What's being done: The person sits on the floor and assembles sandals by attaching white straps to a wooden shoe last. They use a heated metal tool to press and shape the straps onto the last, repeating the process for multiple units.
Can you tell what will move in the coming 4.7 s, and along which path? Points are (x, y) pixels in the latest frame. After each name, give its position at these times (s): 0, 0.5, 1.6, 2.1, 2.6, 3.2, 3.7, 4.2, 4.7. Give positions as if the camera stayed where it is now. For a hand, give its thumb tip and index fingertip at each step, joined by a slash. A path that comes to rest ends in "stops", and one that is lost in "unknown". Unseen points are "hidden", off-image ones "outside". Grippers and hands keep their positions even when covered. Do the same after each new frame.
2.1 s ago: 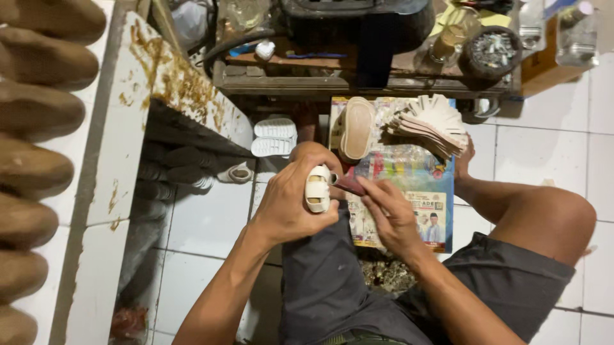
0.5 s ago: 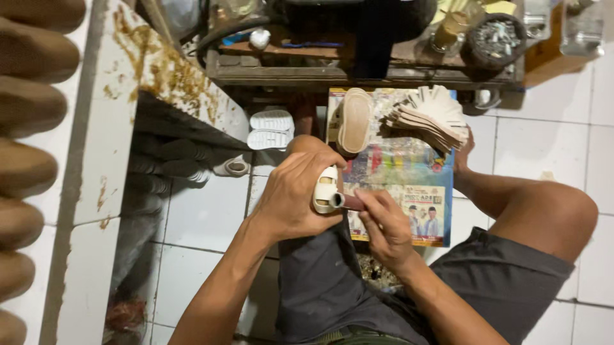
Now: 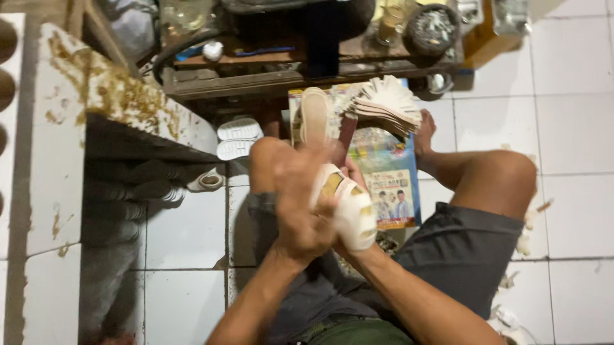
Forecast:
white strapped sandal on a last: (345, 206) (296, 205) (301, 202) (300, 200) (296, 204) (273, 183) (276, 184) (277, 187) (275, 189)
metal tube tool with maroon sleeve: (345, 139) (333, 202) (318, 244) (323, 239) (334, 227) (297, 210) (290, 216) (293, 219) (282, 199)
left hand: (344, 203)/(315, 150) (284, 181)/(297, 177) (291, 182)/(306, 180) (293, 180)/(309, 179) (286, 181)/(303, 177) (265, 161)/(247, 144) (271, 165)/(256, 148) (270, 168)/(258, 149) (268, 168)/(261, 150)
right hand: (342, 185)/(336, 159) (340, 214)/(335, 189) (349, 240)/(341, 225) (343, 235)/(338, 217) (344, 230)/(336, 212) (317, 217)/(307, 196) (320, 219)/(310, 203) (319, 220)/(307, 203) (309, 205)/(297, 185)

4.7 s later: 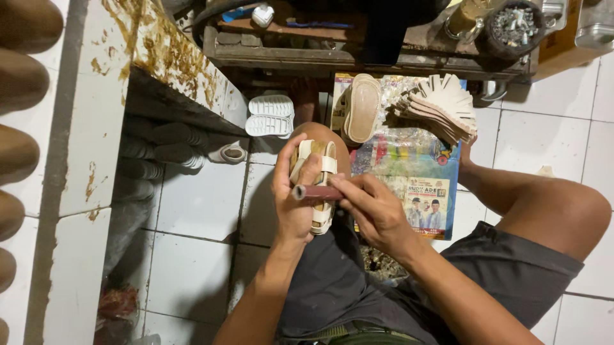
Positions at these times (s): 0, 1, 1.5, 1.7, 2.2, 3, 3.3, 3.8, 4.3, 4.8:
white strapped sandal on a last: (317, 182) (320, 188) (319, 187) (321, 186) (322, 189) (321, 188) (317, 188) (374, 166) (356, 203) (235, 180)
metal tube tool with maroon sleeve: (321, 193) (337, 172) (349, 174) (352, 170) (332, 175) (353, 170) (364, 175) (431, 212) (389, 268) (394, 186)
left hand: (315, 158)/(306, 136) (317, 162)/(311, 138) (315, 163)/(311, 141) (317, 162)/(311, 138) (318, 159)/(310, 136) (319, 162)/(313, 139) (319, 165)/(312, 141) (280, 164)/(340, 140) (293, 158)/(360, 159) (239, 195)/(231, 171)
right hand: (348, 204)/(341, 182) (356, 186)/(352, 163) (362, 185)/(356, 163) (368, 184)/(364, 161) (358, 189)/(354, 166) (364, 184)/(362, 160) (374, 188)/(369, 165) (375, 219)/(389, 205) (369, 229)/(389, 201) (376, 193)/(382, 161)

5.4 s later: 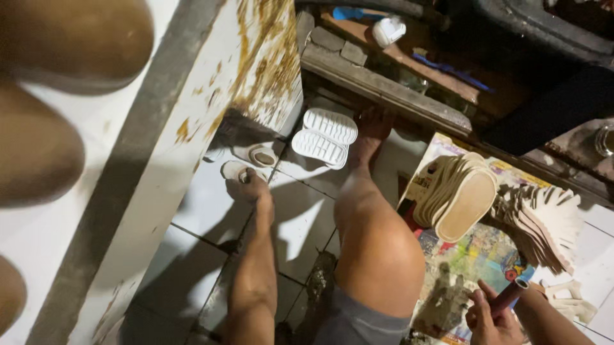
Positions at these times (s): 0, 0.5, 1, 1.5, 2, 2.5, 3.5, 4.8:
metal tube tool with maroon sleeve: (507, 297) (456, 238) (468, 231) (483, 243) (501, 259) stops
cream sole with tan glued face: (466, 204) (466, 204) (476, 199) (457, 192) outside outside stops
cream sole with tan glued face: outside outside outside outside outside (528, 117) (548, 73) (512, 87)
left hand: (246, 156)/(221, 167) (265, 159)/(249, 149) (471, 191)/(483, 147) (462, 192)/(459, 155) outside (541, 138)/(527, 108) (543, 73)/(546, 60) (516, 103)/(519, 85)
right hand: (475, 286)/(478, 274) (459, 259)/(473, 244) (451, 240)/(472, 226) (490, 218)/(488, 198) outside/(608, 155) outside outside outside

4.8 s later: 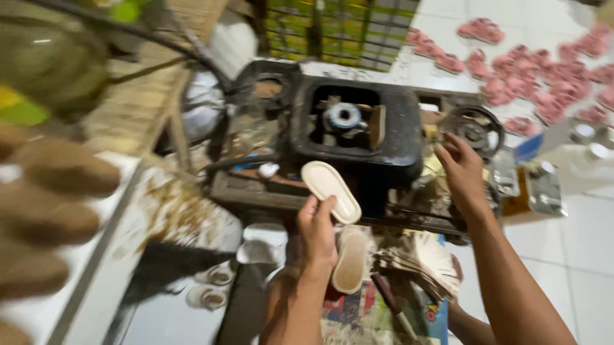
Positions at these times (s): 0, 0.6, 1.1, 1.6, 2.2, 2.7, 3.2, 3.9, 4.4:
cream sole with tan glued face: (331, 192) outside outside outside outside outside outside (402, 329) outside
wooden shoe last: hidden outside outside outside outside (368, 310) (369, 330) stops
left hand: (334, 200)/(335, 189) outside/(250, 339) outside outside outside (377, 334)/(379, 320) outside/(272, 331) outside/(384, 334) outside
right hand: (436, 144)/(447, 130) (330, 274)/(327, 256) (323, 262)/(325, 246) (334, 260)/(337, 241) outside (416, 331)/(396, 323) outside/(398, 339) outside outside

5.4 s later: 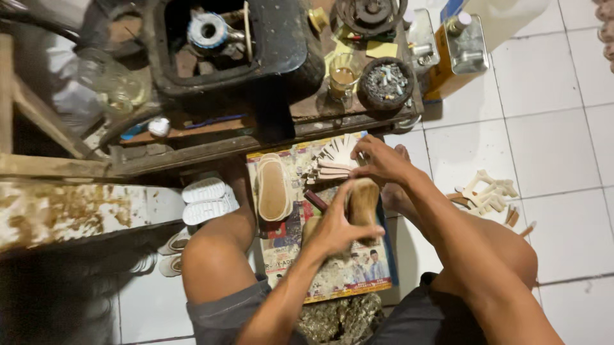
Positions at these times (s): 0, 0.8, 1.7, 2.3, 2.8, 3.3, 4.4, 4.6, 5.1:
cream sole with tan glued face: (360, 181) hidden (333, 260) hidden hidden hidden hidden hidden hidden
wooden shoe last: (364, 208) (343, 180) (351, 310) (330, 332) outside outside outside outside outside
white fan-shaped strap piece: (342, 153) (432, 167) (410, 279) (311, 292) outside outside outside outside outside
left hand: (382, 236)/(356, 179) (355, 194)/(324, 157) outside/(324, 258) (347, 344)/(338, 296) outside outside/(335, 342) outside outside outside
right hand: (342, 176)/(347, 155) (438, 186)/(430, 171) (368, 314)/(388, 292) (355, 309)/(343, 296) outside/(350, 305) outside outside outside outside

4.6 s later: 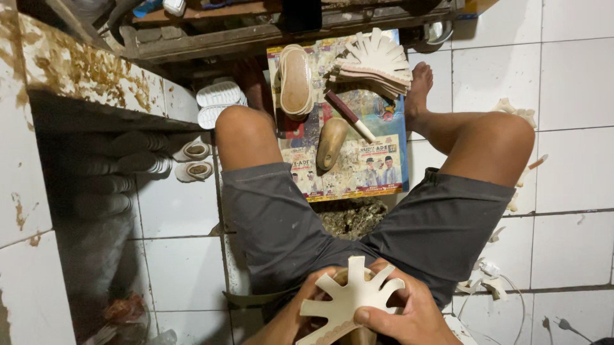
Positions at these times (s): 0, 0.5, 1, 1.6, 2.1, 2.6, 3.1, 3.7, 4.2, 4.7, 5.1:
cream sole with tan glued face: hidden hidden hidden hidden hidden hidden (325, 281) (318, 282) (301, 289) (299, 307) hidden
wooden shoe last: (359, 334) (355, 328) (355, 337) (355, 341) (354, 339) outside outside outside outside outside outside
white fan-shaped strap piece: (351, 299) (351, 291) (350, 292) (349, 298) (346, 297) (342, 301) (318, 306) (313, 307) (306, 316) (299, 334) (322, 311)
left hand: (355, 324)/(348, 276) (347, 312)/(342, 280) (349, 320)/(343, 282) (348, 325)/(340, 288) (345, 325)/(339, 287) (340, 326)/(331, 287) (320, 331)/(307, 287) (311, 331)/(304, 281) (297, 335)/(293, 281) (303, 342)/(302, 289) outside/(323, 290)
right hand: (362, 312)/(359, 283) (364, 308)/(353, 277) (361, 311)/(353, 285) (360, 316)/(351, 287) (358, 316)/(352, 291) (360, 325)/(348, 269) (357, 322)/(350, 305) (362, 312)/(355, 317) (351, 319)/(340, 318) (343, 338)/(310, 295) (374, 332)/(332, 237)

